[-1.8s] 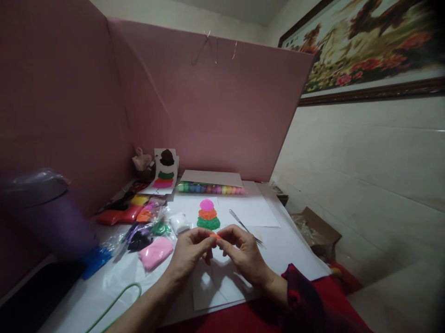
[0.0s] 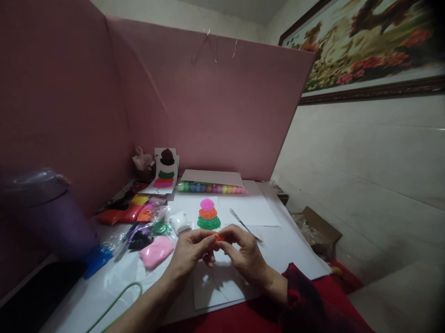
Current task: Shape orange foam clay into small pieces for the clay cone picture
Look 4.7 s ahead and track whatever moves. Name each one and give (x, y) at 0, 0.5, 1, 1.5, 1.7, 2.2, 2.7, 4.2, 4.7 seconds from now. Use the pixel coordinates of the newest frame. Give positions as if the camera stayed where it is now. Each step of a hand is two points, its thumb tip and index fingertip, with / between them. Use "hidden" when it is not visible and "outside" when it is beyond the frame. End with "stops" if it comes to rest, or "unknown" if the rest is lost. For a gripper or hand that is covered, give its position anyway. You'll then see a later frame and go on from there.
right hand: (219, 243)/(217, 240) (219, 242)/(219, 240) (220, 236)/(219, 231) (218, 246)/(215, 238) (217, 242)/(217, 242) (218, 243)/(216, 235) (220, 236)/(222, 236) (218, 242)/(219, 244) (224, 231)/(223, 229)

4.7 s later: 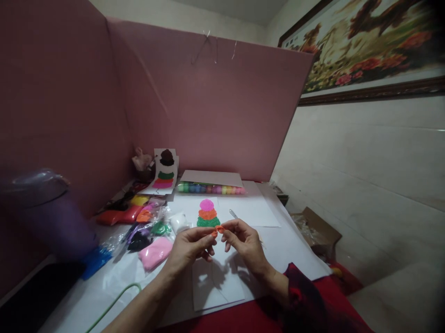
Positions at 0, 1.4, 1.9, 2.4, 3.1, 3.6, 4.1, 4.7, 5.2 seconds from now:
small piece of orange foam clay: (218, 230) (216, 233) (214, 239) (218, 238) (218, 230) (218, 236) stops
left hand: (217, 235)/(217, 231) (213, 232)/(211, 230) (219, 238)/(218, 238) (219, 238)/(219, 239) (212, 231)/(212, 228) (219, 237)/(219, 237) (219, 236)/(218, 240) (220, 237)/(220, 236) (220, 238)/(219, 241)
right hand: (223, 231)/(222, 230) (222, 234)/(222, 234) (217, 245)/(216, 237) (218, 243)/(219, 239) (222, 234)/(223, 230) (218, 242)/(217, 233) (219, 241)/(219, 241) (217, 243)/(217, 236) (219, 239)/(218, 239)

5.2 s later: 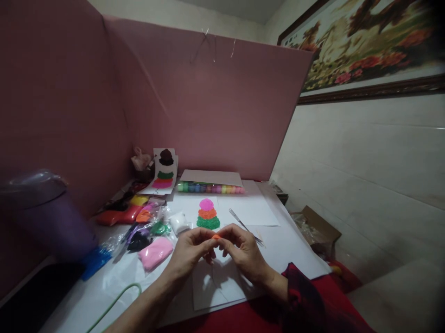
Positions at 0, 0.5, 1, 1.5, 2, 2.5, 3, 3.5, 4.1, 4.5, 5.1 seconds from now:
left hand: (220, 238)/(219, 241) (213, 231)/(212, 225) (219, 236)/(218, 237) (214, 233)/(211, 225) (219, 237)/(220, 237) (212, 230)/(209, 228) (218, 236)/(218, 238) (218, 236)/(217, 236) (214, 233)/(213, 228) (219, 238)/(218, 239) (217, 237)/(216, 240)
right hand: (218, 239)/(217, 239) (220, 234)/(220, 230) (217, 241)/(218, 238) (222, 232)/(222, 232) (217, 240)/(216, 234) (224, 229)/(225, 231) (218, 241)/(218, 238) (218, 243)/(216, 238) (221, 234)/(221, 231) (217, 245)/(215, 236) (217, 241)/(218, 242)

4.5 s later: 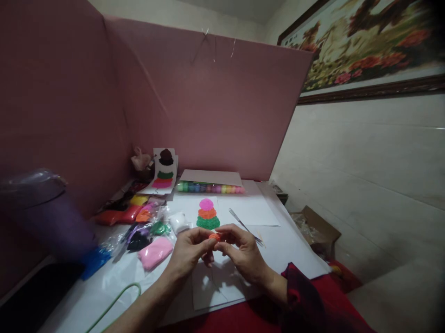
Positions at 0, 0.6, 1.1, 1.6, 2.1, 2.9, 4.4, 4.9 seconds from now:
left hand: (219, 237)/(218, 239) (217, 236)/(216, 240) (217, 237)/(217, 228) (219, 236)/(220, 242) (218, 235)/(219, 238) (219, 238)/(217, 233) (219, 238)/(216, 241) (213, 233)/(213, 233)
right hand: (217, 245)/(215, 236) (217, 241)/(218, 241) (221, 235)/(219, 231) (218, 244)/(215, 240) (219, 242)/(217, 241) (221, 237)/(214, 235) (217, 244)/(218, 244) (221, 234)/(222, 236)

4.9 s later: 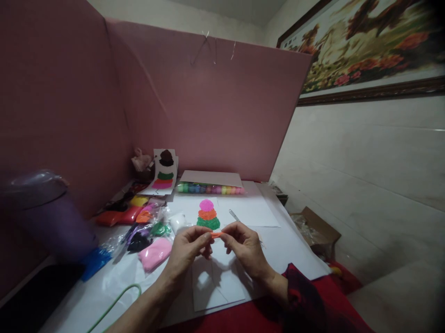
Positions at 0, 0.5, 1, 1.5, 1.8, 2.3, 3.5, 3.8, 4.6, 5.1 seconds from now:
left hand: (213, 233)/(214, 234) (219, 238)/(217, 235) (218, 237)/(217, 240) (217, 237)/(217, 230) (219, 238)/(219, 242) (218, 236)/(216, 242) (217, 239)/(216, 232) (219, 239)/(217, 243) (213, 231)/(211, 236) (219, 237)/(220, 236)
right hand: (221, 235)/(222, 237) (219, 243)/(215, 238) (218, 243)/(219, 243) (220, 240)/(218, 233) (217, 246)/(215, 243) (219, 245)/(216, 244) (222, 236)/(220, 235) (217, 247)/(213, 238) (220, 238)/(221, 239) (218, 245)/(215, 236)

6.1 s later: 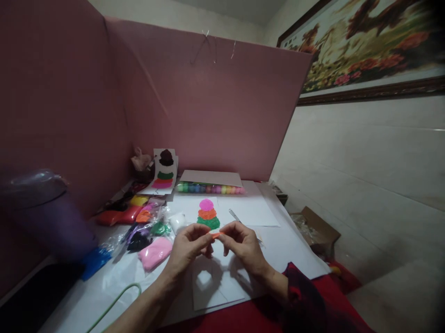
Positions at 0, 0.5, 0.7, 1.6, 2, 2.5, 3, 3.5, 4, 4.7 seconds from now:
left hand: (215, 234)/(212, 234) (219, 236)/(222, 232) (220, 238)/(223, 236) (214, 234)/(211, 232) (218, 239)/(216, 235) (217, 235)/(215, 241) (218, 238)/(215, 240) (213, 231)/(212, 231) (219, 237)/(219, 238) (219, 237)/(217, 241)
right hand: (220, 235)/(220, 236) (218, 242)/(215, 234) (219, 243)/(217, 234) (220, 236)/(221, 237) (221, 235)/(220, 235) (217, 245)/(215, 242) (218, 243)/(216, 242) (222, 232)/(223, 231) (217, 243)/(215, 236) (218, 244)/(218, 245)

